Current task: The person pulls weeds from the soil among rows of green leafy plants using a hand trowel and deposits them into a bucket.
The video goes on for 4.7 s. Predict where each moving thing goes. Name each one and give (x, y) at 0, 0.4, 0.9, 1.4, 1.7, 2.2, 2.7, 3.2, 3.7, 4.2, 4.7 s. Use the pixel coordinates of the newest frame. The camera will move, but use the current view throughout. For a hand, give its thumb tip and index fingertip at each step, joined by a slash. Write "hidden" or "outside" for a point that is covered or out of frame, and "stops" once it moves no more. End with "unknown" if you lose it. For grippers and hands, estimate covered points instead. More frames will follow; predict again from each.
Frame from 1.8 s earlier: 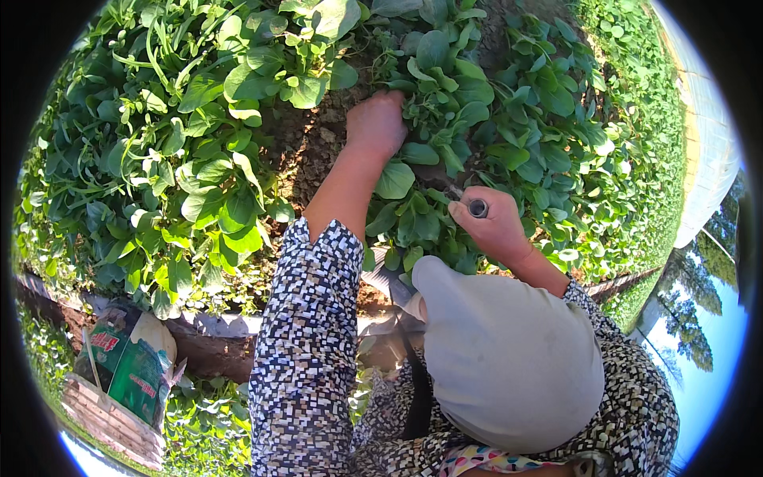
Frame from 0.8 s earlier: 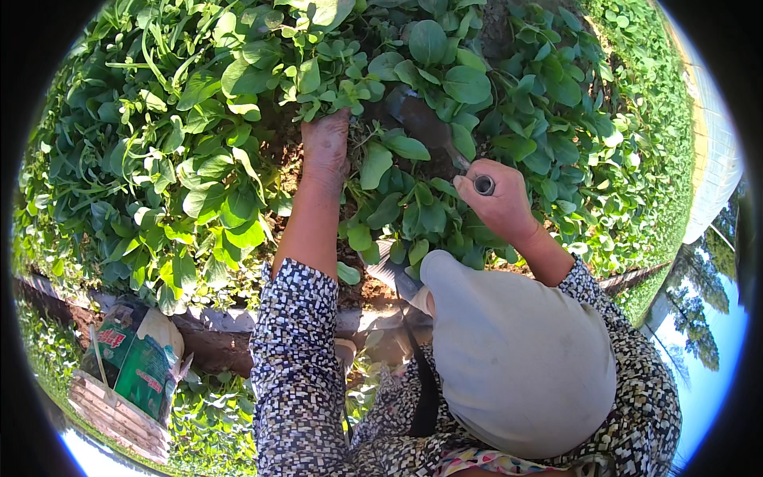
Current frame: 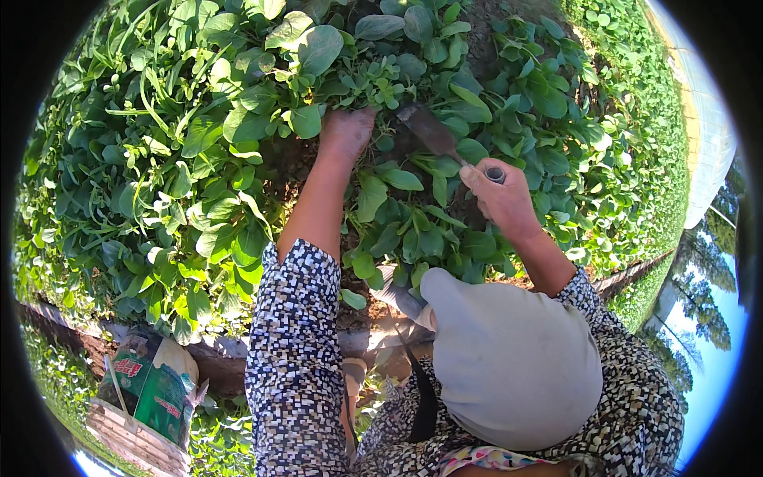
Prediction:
metal hand trowel: (448, 148) (460, 162) (433, 160) (431, 138) (417, 119) (431, 121) (423, 125) (426, 116) (417, 127) (407, 128) (409, 152)
large bunch of leafy weeds: (367, 86) (401, 92) (420, 83) (423, 67) (421, 57) (291, 123) (394, 87) (383, 106) (346, 147) (324, 108) (355, 150)
left hand: (372, 102)/(362, 97) (381, 122)/(375, 101) (400, 102)/(387, 83) (396, 79)/(396, 56) (392, 72)/(388, 56) (305, 120)/(317, 113) (365, 96)/(362, 64) (367, 127)/(360, 101) (332, 169)/(326, 146) (317, 122)/(311, 100) (341, 164)/(330, 137)
right hand: (467, 170)/(478, 191) (466, 181)/(477, 199) (437, 168)/(451, 173) (425, 150)/(434, 165) (415, 123)/(424, 127) (442, 150)/(454, 155) (427, 139)/(437, 147) (425, 122)/(437, 128) (442, 155)/(462, 158) (426, 149)/(438, 156) (406, 165)/(423, 171)

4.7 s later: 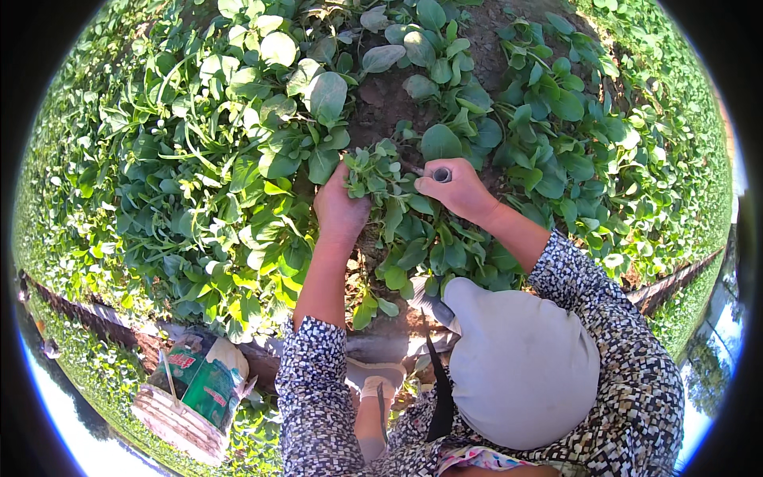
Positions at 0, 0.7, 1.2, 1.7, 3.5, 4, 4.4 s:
metal hand trowel: (421, 172) (400, 157) (393, 234) (407, 226) (421, 242) stops
large bunch of leafy weeds: (376, 173) (349, 116) (318, 241) (339, 152) (421, 90) (412, 97) (361, 120)
left hand: (364, 187)/(351, 163) (351, 133)/(342, 119) (321, 248)/(317, 238) (347, 168)/(340, 150) (434, 109)/(416, 105) (433, 113)/(421, 107) (380, 118)/(388, 114)
right hand: (419, 185)/(437, 188) (410, 165)/(419, 178) (429, 263)/(444, 257) (437, 258)/(449, 255) (427, 265)/(442, 260) stops

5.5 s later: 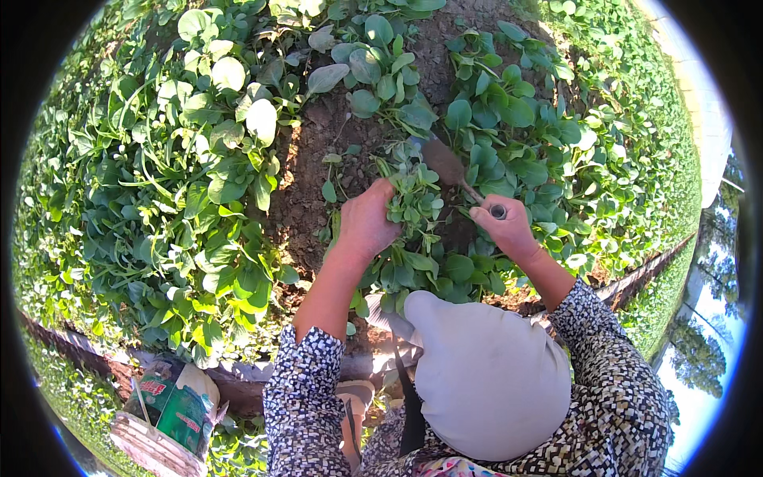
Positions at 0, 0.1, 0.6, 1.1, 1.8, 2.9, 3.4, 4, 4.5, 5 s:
metal hand trowel: (458, 179) (452, 178) (436, 179) (429, 170) (423, 167) (414, 177) (409, 174) (343, 280) (324, 323) (303, 267)
large bunch of leafy weeds: (412, 193) (411, 202) (418, 214) (424, 219) (435, 224) (310, 128) (276, 258) (162, 454) hidden hidden
left hand: (402, 214)/(403, 184) (403, 225)/(403, 190) (409, 236)/(406, 201) (406, 240)/(402, 211) (413, 252)/(411, 221) (339, 122)/(339, 116) (307, 290)/(290, 252) (158, 458)/(153, 475) (314, 336)/(303, 324) (263, 295)/(244, 290)
right hand: (475, 212)/(487, 223) (468, 209)/(480, 220) (454, 202)/(466, 212) (462, 179)/(480, 194) (450, 170)/(472, 183) (431, 197)/(442, 205) (444, 178)/(463, 195) (376, 276)/(402, 276) (349, 323)/(367, 320) (337, 257)/(361, 263)

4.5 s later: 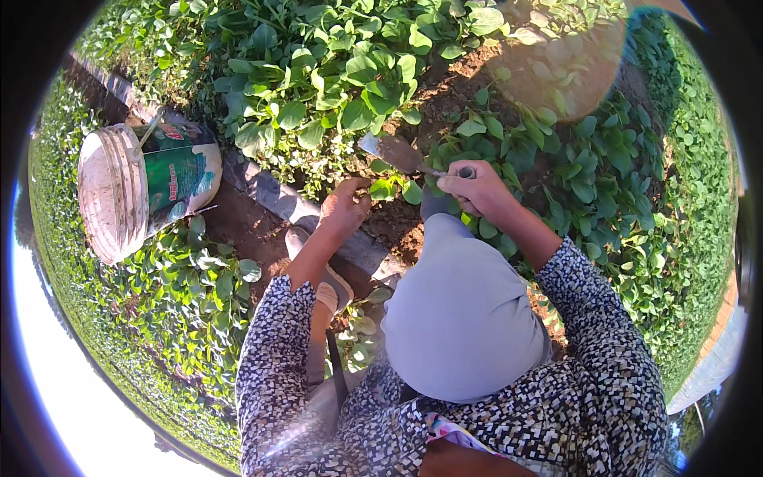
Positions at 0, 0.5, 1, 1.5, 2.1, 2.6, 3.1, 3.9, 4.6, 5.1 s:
metal hand trowel: (417, 165) (438, 114) (445, 153) (435, 159) (419, 119) (395, 148) (385, 151) (403, 149) (405, 158) (396, 164)
small bunch of weed sprigs: hidden hidden hidden (370, 152) (338, 130) (338, 131) (327, 152) (329, 155) (332, 157) (321, 156)
left hand: (363, 194)/(362, 178) (350, 130)/(335, 117) (407, 121)/(383, 111) (384, 156)/(387, 155) (349, 143)/(335, 142) (356, 128)/(345, 133) (345, 151)/(327, 147) (345, 121)/(330, 121) (345, 147)/(358, 153) (342, 152)/(308, 159)
right hand: (439, 179)/(453, 189) (471, 126)/(483, 145) (452, 180)/(465, 183) (458, 173)/(469, 188) (447, 135)/(467, 148) (406, 165)/(416, 165) (397, 164)/(408, 164) (413, 169)/(423, 169) (426, 182)/(438, 181) (413, 182)/(423, 179)

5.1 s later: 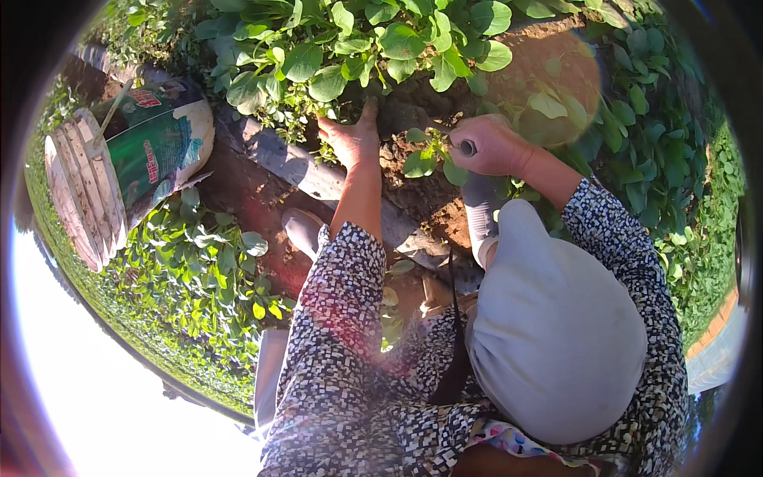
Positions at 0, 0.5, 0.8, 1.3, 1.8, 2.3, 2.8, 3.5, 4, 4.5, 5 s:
metal hand trowel: (439, 129) (430, 128) (400, 138) (394, 145) (384, 148) (383, 139) (407, 141) (442, 143) (426, 141) (401, 116) (369, 124)
small bunch of weed sprigs: (340, 110) (332, 120) (321, 137) (311, 168) (306, 139) (316, 135) (311, 157) (302, 126) (325, 147) (305, 137) (298, 112)
left hand: (367, 106)/(323, 113) (349, 117)/(339, 108) (345, 125)/(337, 118) (338, 162)/(333, 157) (323, 129)/(316, 124) (331, 144)/(327, 136) (326, 157)/(315, 149) (331, 137)/(332, 130) (334, 158)/(328, 151) (317, 134)/(312, 129) (313, 114)/(299, 119)
right hand: (458, 153)/(469, 151) (453, 150)/(461, 149) (430, 151)/(436, 149) (434, 157)/(443, 153) (414, 162)/(420, 159) (399, 149)/(411, 143) (426, 149)/(438, 146) (455, 154)/(462, 150) (444, 165)/(450, 161) (438, 150)/(450, 146) (386, 144)/(396, 140)

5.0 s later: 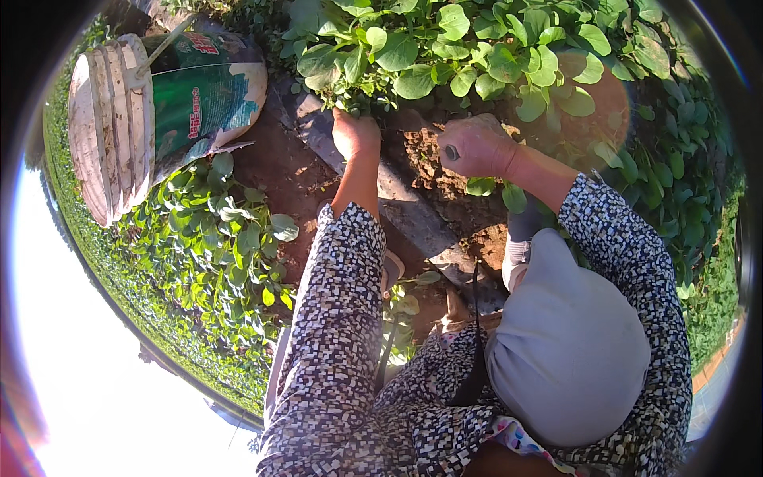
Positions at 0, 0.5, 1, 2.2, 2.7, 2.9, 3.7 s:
metal hand trowel: (432, 131) (407, 135) (481, 127) (448, 103) (444, 119) (417, 120) (440, 110)
small bunch of weed sprigs: (351, 103) (326, 108) (371, 90) (365, 66) (341, 103) (302, 105) (341, 84)
left hand: (366, 107)/(349, 110) (347, 112)/(347, 106) (395, 92)/(361, 80) (393, 68)/(385, 53) (366, 104)/(340, 99) (351, 87)/(323, 85) (347, 87)/(337, 73)
right hand: (446, 154)/(455, 153) (434, 155)/(444, 155) (494, 154)/(510, 155) (454, 121)/(463, 123) (460, 144)/(472, 144) (451, 146)/(460, 145) (432, 129)/(439, 129)

